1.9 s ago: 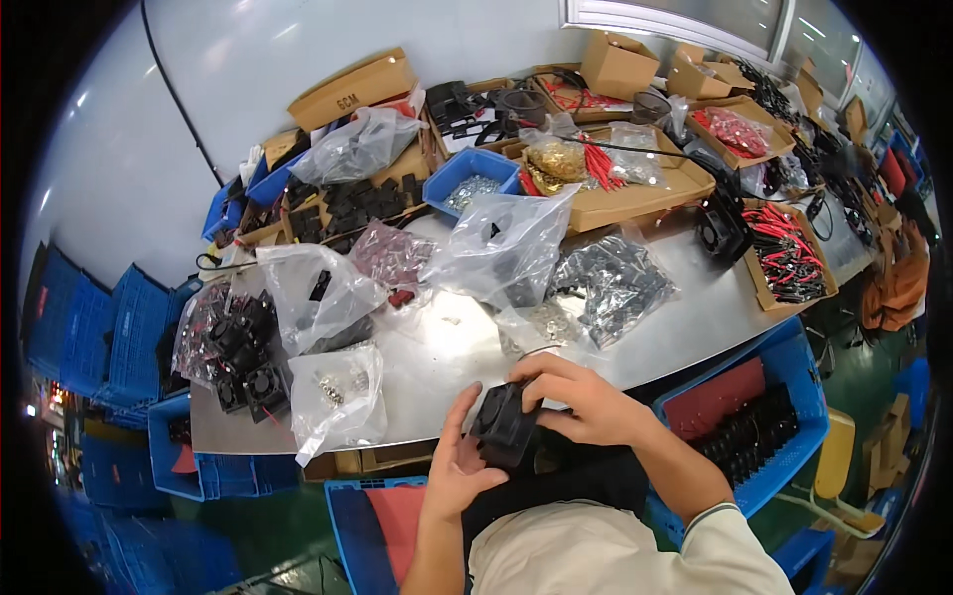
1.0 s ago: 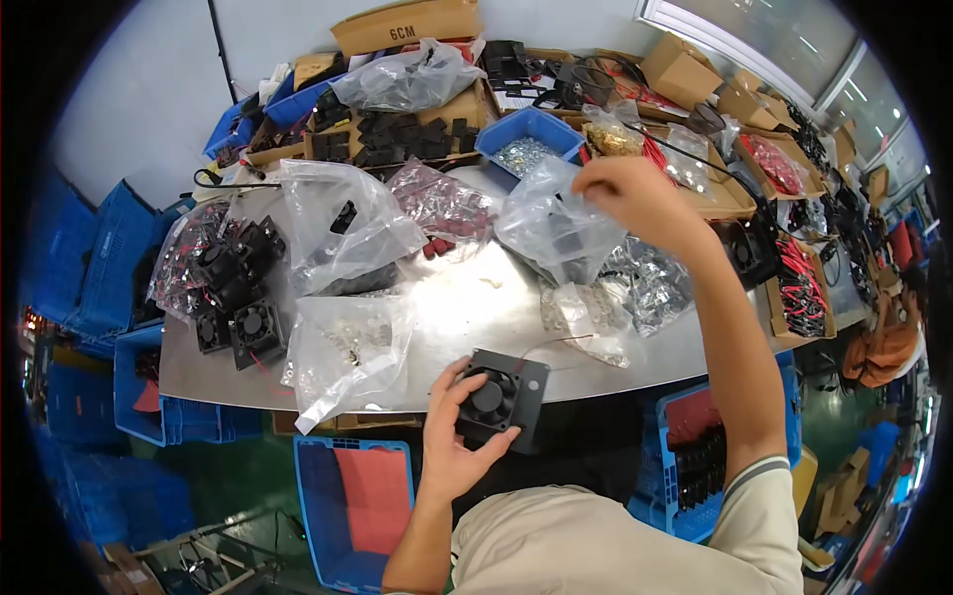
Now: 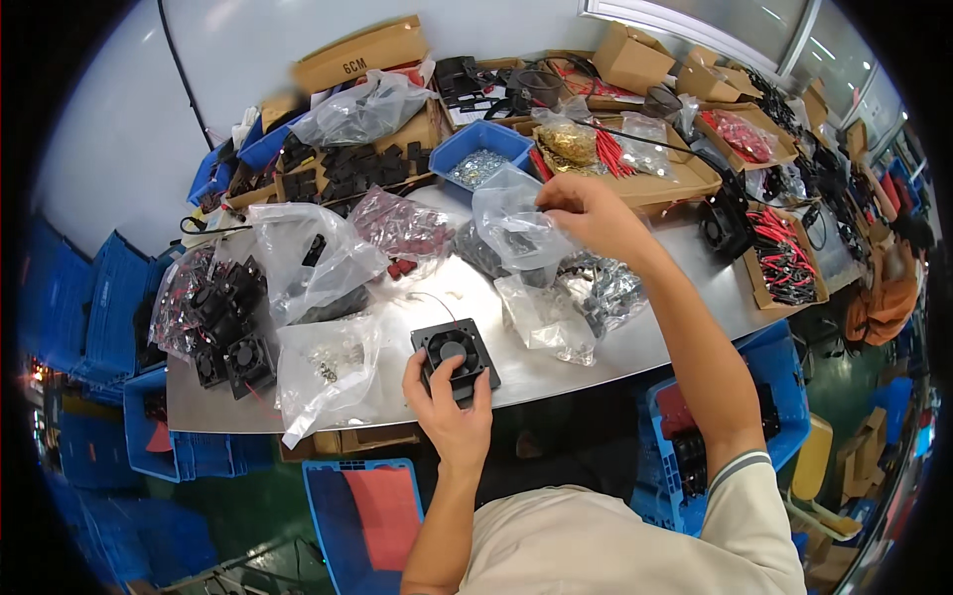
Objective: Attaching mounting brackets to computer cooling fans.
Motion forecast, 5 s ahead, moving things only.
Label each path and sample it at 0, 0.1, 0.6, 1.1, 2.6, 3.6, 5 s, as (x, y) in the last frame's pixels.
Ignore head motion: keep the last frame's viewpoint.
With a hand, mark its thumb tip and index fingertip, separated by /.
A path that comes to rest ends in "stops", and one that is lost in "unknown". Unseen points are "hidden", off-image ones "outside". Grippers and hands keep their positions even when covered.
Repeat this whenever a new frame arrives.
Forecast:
black terminal post with metal stud: hidden hidden hidden (586, 264) (540, 397) (595, 361) hidden
left hand: (482, 375)/(455, 359) (483, 374)/(455, 356) (481, 377)/(452, 355) (468, 383)/(441, 359) (521, 406)/(521, 390) (522, 368)/(526, 349) (526, 324)/(538, 309)
right hand: (546, 219)/(537, 207) (554, 222)/(541, 206) (587, 210)/(583, 204) (596, 269)/(600, 265) (547, 412)/(545, 388) (602, 379)/(597, 356) (494, 436)/(475, 445)

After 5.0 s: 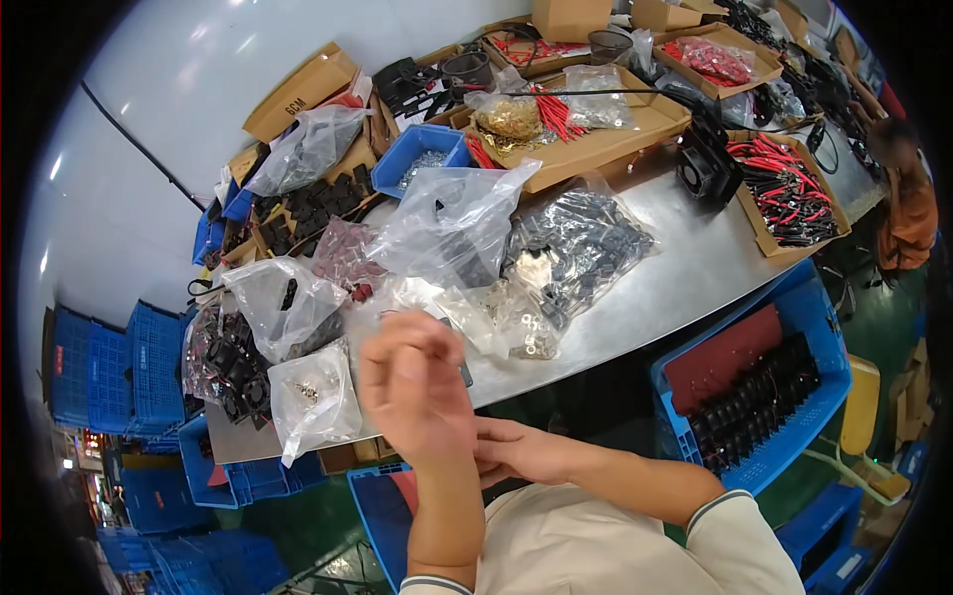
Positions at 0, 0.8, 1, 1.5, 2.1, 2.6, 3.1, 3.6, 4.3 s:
black terminal post with metal stud: hidden (539, 362) (478, 442) (474, 478) (449, 518) (526, 393) (523, 371) (537, 345) (544, 346)
left hand: (389, 358)/(404, 339) (566, 530)/(583, 504) (567, 535)/(594, 500) (594, 532)/(621, 510) (684, 542)/(712, 525) (588, 520)/(610, 496) (566, 491)/(581, 460) (534, 462)/(545, 437) (557, 422)/(566, 400)
right hand: (463, 441)/(449, 450) (533, 384)/(520, 373) (500, 438)/(487, 441) (474, 481)/(467, 491) (459, 512)/(460, 520) (525, 410)/(515, 397) (529, 380)/(518, 369) (539, 359)/(528, 346) (545, 357)/(533, 342)

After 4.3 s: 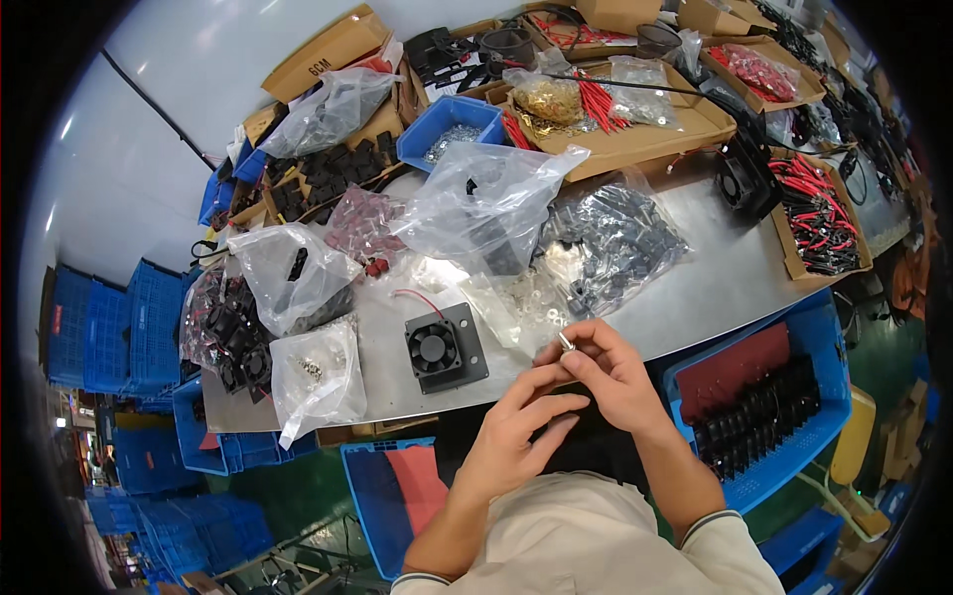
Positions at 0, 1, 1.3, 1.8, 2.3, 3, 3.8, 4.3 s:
black terminal post with metal stud: (567, 344) (532, 378) (599, 322) (594, 300) (593, 301) (471, 392) (479, 408) (486, 410)
small black plastic spacer: hidden hidden hidden hidden hidden (455, 389) (451, 409) (461, 410)
left hand: (573, 424)/(586, 403) (541, 387)/(540, 361) (539, 264)/(552, 233) (469, 224)/(467, 222) (460, 208)/(463, 202) (462, 397)/(463, 368) (441, 416)/(445, 390) (458, 420)/(452, 394)
right hand: (567, 356)/(557, 338) (553, 390)/(551, 370) (587, 342)/(587, 317) (595, 315)/(590, 289) (591, 313)/(586, 289) (477, 405)/(463, 383) (496, 416)/(481, 395) (498, 426)/(491, 403)

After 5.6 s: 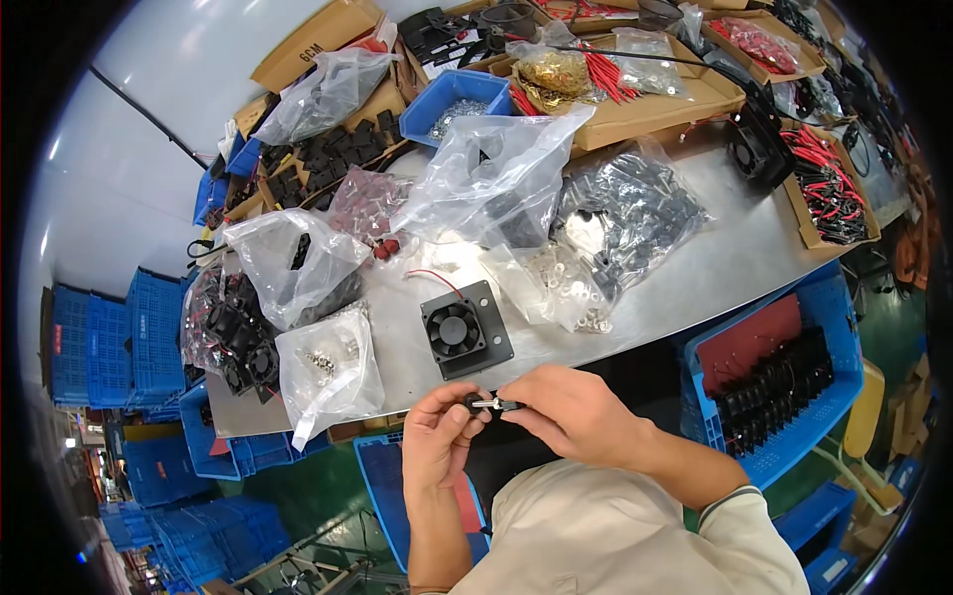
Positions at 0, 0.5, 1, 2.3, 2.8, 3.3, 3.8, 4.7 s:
black terminal post with metal stud: (503, 405) (516, 390) (525, 353) (488, 336) (496, 333) hidden hidden hidden
left hand: (459, 407)/(467, 385) (504, 411)/(494, 367) (477, 377)/(449, 305) (473, 358)/(457, 314) (481, 352)/(468, 313) stops
right hand: (513, 417)/(507, 394) (528, 400)/(522, 376) (535, 364)/(531, 342) (526, 346)/(517, 323) (322, 245)/(322, 248) (327, 240)/(324, 239) (453, 333)/(446, 325) (581, 284)/(575, 279)

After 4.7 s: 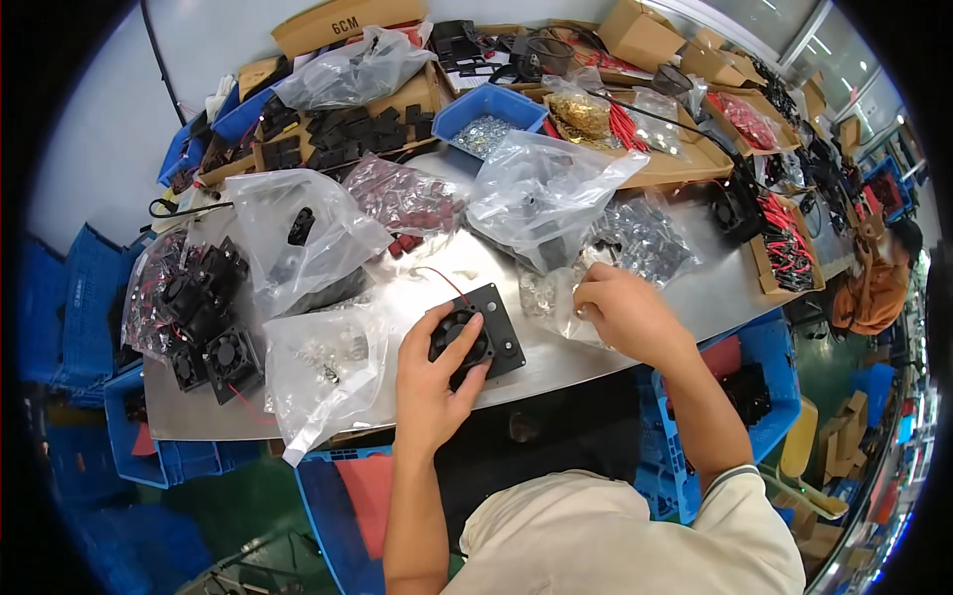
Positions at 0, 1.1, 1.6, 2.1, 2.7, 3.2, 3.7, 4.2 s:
black cooling fan on bracket plate: hidden (478, 334) (476, 335) (470, 337) (457, 334) (476, 335) stops
right hand: (588, 307)/(581, 301) (582, 301)/(587, 294) (516, 342)/(512, 336) (503, 325)/(498, 318) (331, 405)/(329, 398) (339, 387)/(341, 381) (368, 375)/(348, 361) (528, 337)/(513, 325)

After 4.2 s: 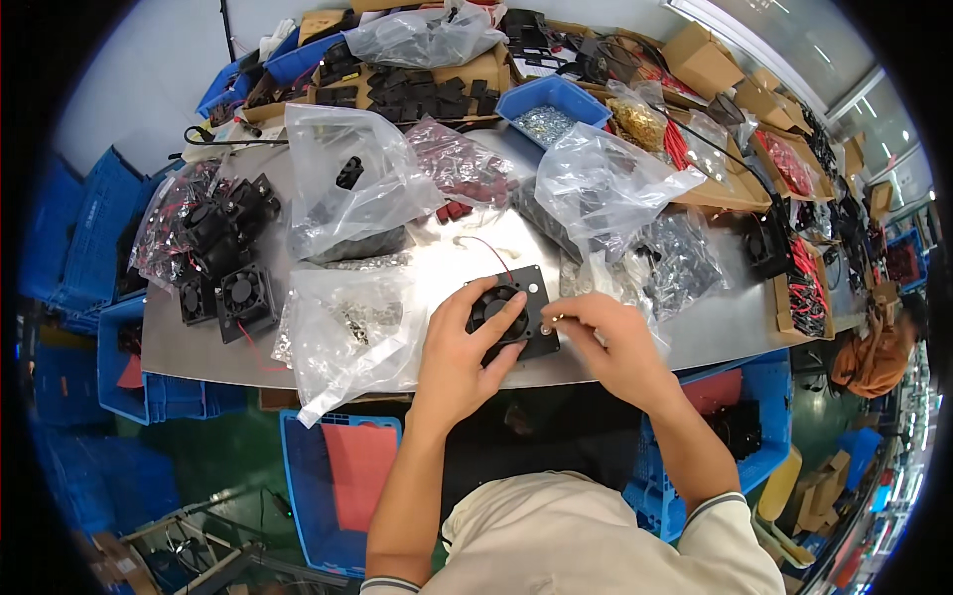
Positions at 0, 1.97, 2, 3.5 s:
small metal nut: (557, 317) (544, 331) stops
right hand: (565, 326)/(553, 312) (543, 312)/(545, 299) (546, 312)/(549, 299) (547, 341)/(555, 325)

